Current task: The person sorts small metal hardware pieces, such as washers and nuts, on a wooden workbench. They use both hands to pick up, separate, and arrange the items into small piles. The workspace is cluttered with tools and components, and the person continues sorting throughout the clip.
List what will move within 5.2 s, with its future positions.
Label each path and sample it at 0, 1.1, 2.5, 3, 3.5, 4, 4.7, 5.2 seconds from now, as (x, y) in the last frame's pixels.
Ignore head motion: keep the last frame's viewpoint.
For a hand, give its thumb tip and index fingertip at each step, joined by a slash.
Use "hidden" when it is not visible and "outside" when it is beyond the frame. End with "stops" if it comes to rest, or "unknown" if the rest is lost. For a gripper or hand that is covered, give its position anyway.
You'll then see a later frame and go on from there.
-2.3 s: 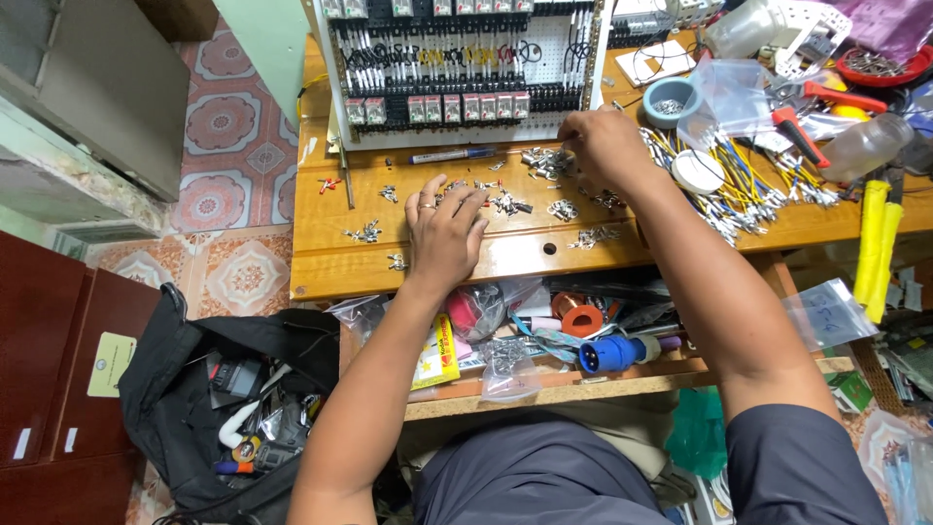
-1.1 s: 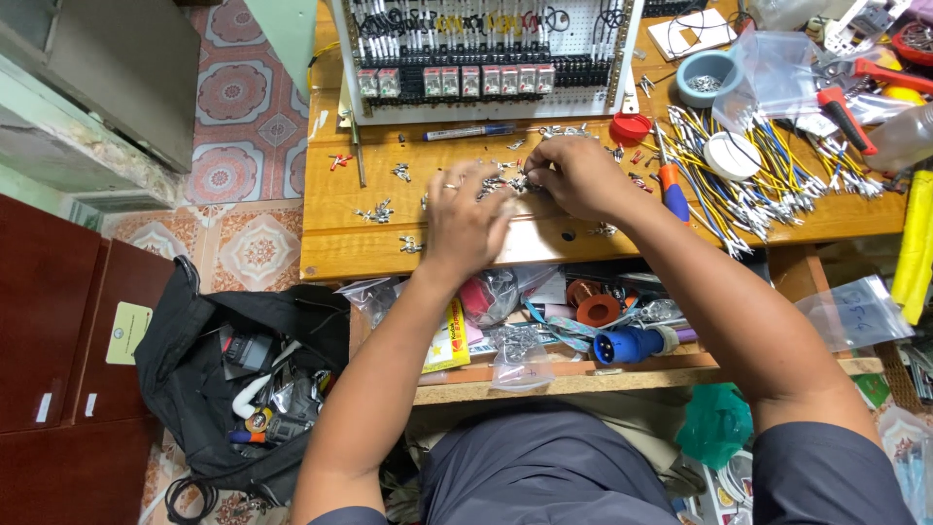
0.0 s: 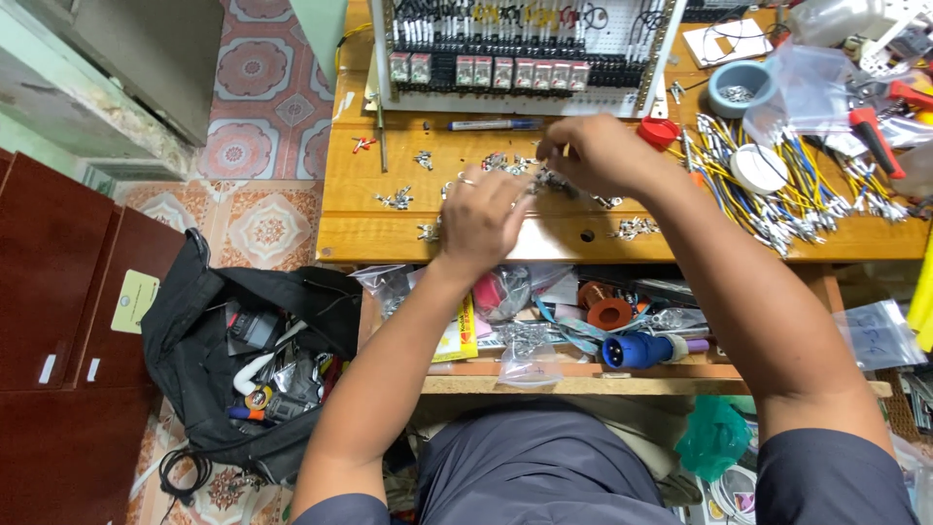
left hand: (533, 200)/(530, 186) (525, 192)/(530, 189) (378, 185)/(380, 170) (383, 170)/(373, 150) (505, 193)/(507, 173) (494, 184)/(508, 171) (524, 174)/(531, 171) (474, 149)/(481, 145)
right hand: (550, 164)/(550, 159) (551, 204)/(553, 197) (461, 165)/(462, 156) (485, 122)/(486, 125) (529, 195)/(532, 184) (524, 185)/(531, 178) (535, 188)/(539, 177) (532, 183)/(533, 173)

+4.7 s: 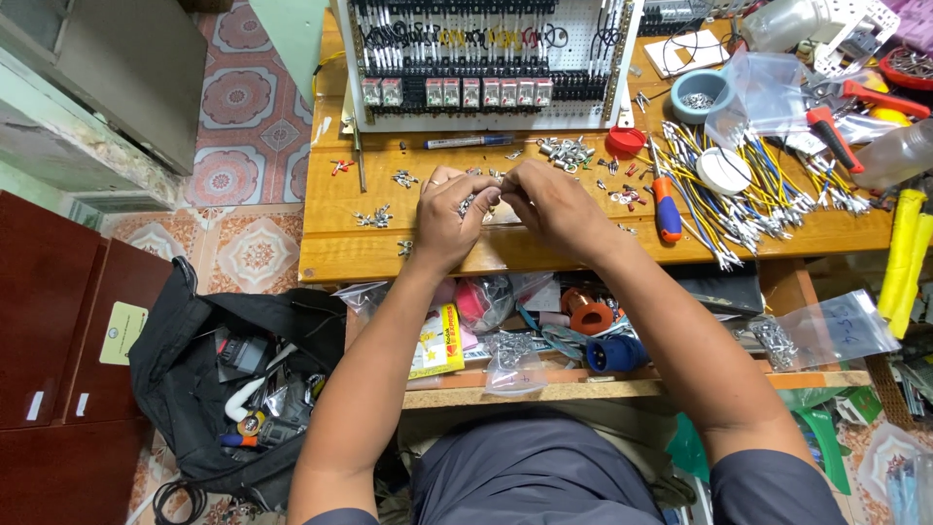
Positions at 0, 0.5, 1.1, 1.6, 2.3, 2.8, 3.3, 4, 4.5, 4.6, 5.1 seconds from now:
small silver ring terminal: hidden hidden hidden hidden hidden hidden (502, 203) (385, 165) (357, 219) (359, 219) hidden
left hand: (495, 188)/(501, 185) (446, 167)/(453, 162) (442, 168)/(442, 165) (447, 170)/(447, 169) (452, 177)/(457, 173) (481, 189)/(478, 189) (496, 205)/(501, 198) (380, 163)/(382, 163) (350, 220)/(353, 213) (348, 219)/(350, 208) (455, 223)/(460, 206)
right hand: (507, 200)/(510, 190) (507, 195)/(507, 186) (492, 192)/(492, 174) (625, 154)/(621, 148) (633, 156)/(623, 155) (554, 197)/(547, 184) (512, 205)/(507, 210) (534, 205)/(529, 194) (530, 210)/(526, 204) (532, 207)/(531, 202) (489, 230)/(477, 212)

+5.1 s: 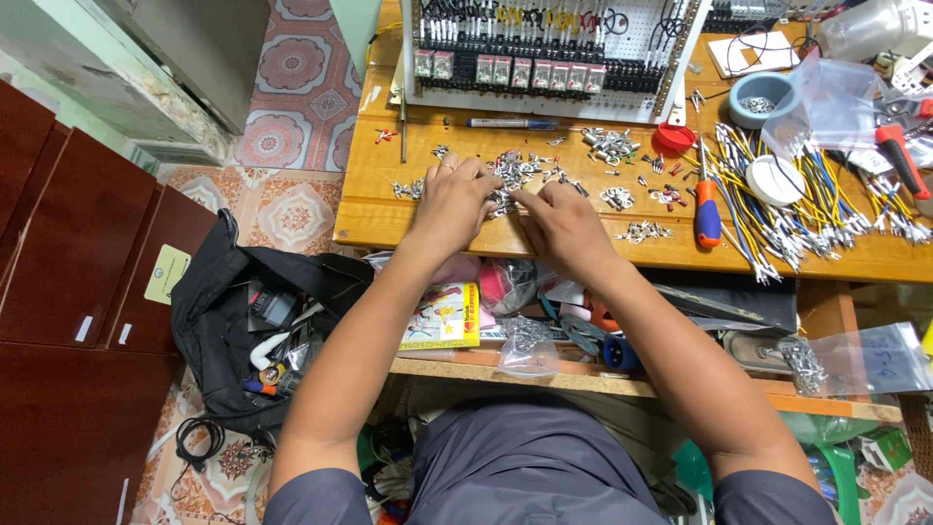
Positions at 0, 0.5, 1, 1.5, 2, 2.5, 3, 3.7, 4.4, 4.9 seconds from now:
left hand: (491, 204)/(498, 188) (501, 201)/(506, 200) (510, 207)/(510, 199) (512, 210)/(513, 199) (514, 205)/(516, 195) (516, 201)/(521, 190) (522, 181)/(526, 176) (534, 181)/(532, 181) (520, 167)/(510, 146) (545, 190)/(538, 175)
right hand: (525, 213)/(516, 194) (526, 220)/(525, 201) (524, 213)/(529, 205) (536, 204)/(541, 200) (578, 179)/(589, 160) (576, 181)/(587, 160) (573, 182)/(579, 169) (554, 206)/(553, 184) (636, 128)/(637, 123) (586, 163)/(580, 142)

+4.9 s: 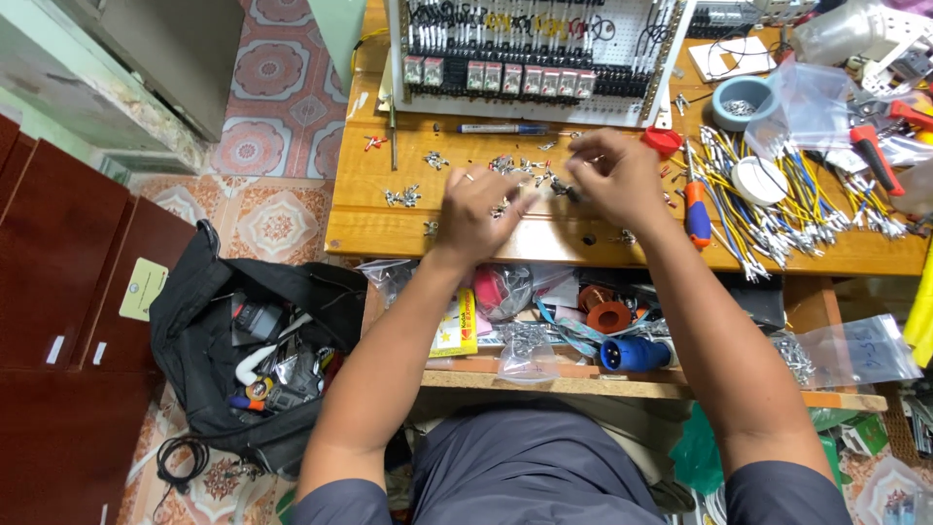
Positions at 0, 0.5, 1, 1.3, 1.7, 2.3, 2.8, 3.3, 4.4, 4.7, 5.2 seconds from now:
small red-sleeved terminal: hidden hidden hidden hidden hidden hidden (426, 133) (455, 145) hidden hidden hidden
left hand: (538, 196)/(530, 182) (400, 145)/(411, 126) (497, 177)/(495, 165) (506, 216)/(506, 191) (511, 211)/(514, 198) (516, 193)/(515, 190) (411, 135)/(420, 131) (454, 149)/(441, 133) (422, 139)/(415, 117) (427, 144)/(423, 124) (481, 189)/(481, 172)
right hand: (576, 168)/(570, 147) (454, 240)/(454, 232) (535, 207)/(533, 200) (528, 216)/(527, 203) (530, 214)/(531, 210) (548, 174)/(551, 166) (422, 196)/(423, 186) (480, 163)/(477, 157) (458, 218)/(459, 213) (518, 178)/(522, 172) (519, 214)/(520, 205)

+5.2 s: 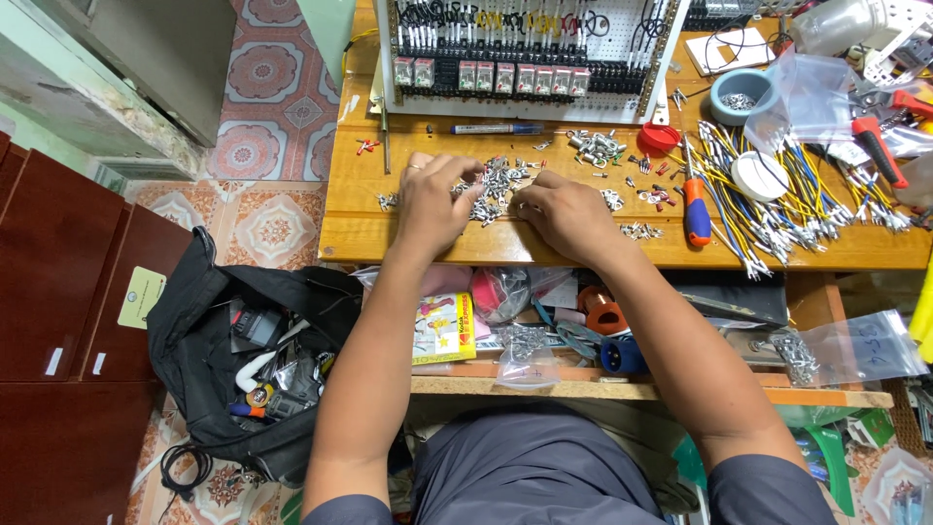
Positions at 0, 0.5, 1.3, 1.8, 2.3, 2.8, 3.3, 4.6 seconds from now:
black insulated wire ferrule: hidden hidden hidden hidden hidden (556, 192) (561, 191) (384, 103)
left hand: (480, 190)/(480, 172) (503, 201)/(505, 198) (531, 195)/(523, 195) (546, 198)/(541, 195) (507, 167)/(498, 160) (503, 167)/(497, 162) (556, 200)/(562, 181) (393, 107)/(399, 95)
right hand: (520, 214)/(521, 205) (546, 197)/(543, 193) (619, 227)/(613, 224) (572, 198)/(574, 210) (617, 226)/(613, 223) (571, 198)/(571, 189) (575, 199)/(566, 168) (575, 190)/(572, 178)

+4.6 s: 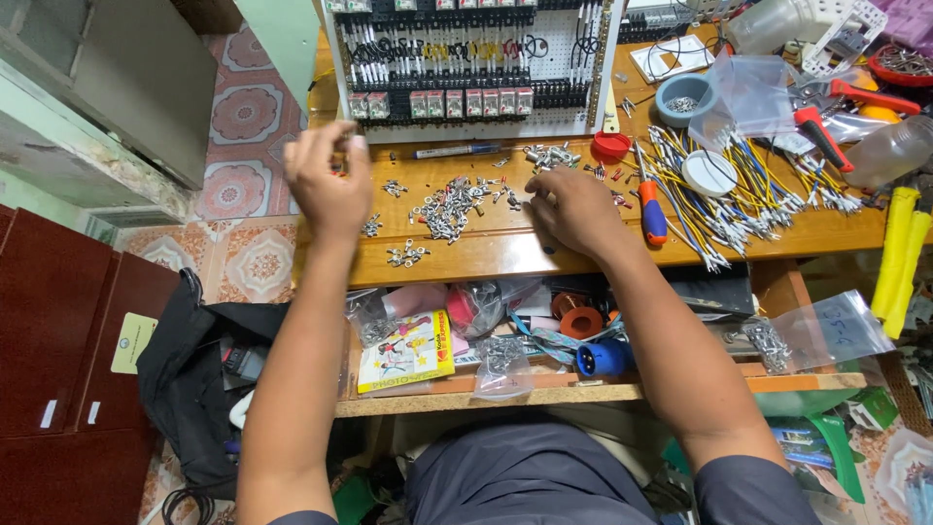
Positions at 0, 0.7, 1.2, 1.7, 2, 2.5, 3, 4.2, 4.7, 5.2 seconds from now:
black insulated wire ferrule: (347, 136) (332, 166) stops
dark insulated wire ferrule: hidden hidden (511, 203) (391, 184) (329, 174) stops
left hand: (351, 140)/(356, 128) (509, 209)/(509, 206) (508, 208)/(502, 203) (357, 160)/(352, 158) (327, 179)/(324, 179) (400, 183)/(397, 165) (463, 240)/(465, 221) (351, 218)/(353, 209) (475, 195)/(473, 176) (509, 207)/(510, 201)
right hand: (537, 202)/(532, 191) (524, 213)/(529, 205) (525, 209)/(532, 200) (536, 195)/(542, 188) (534, 203)/(537, 194) (514, 208)/(515, 206) (475, 238)/(475, 235) (522, 211)/(521, 202) (519, 201)/(516, 194) (527, 197)/(528, 192)

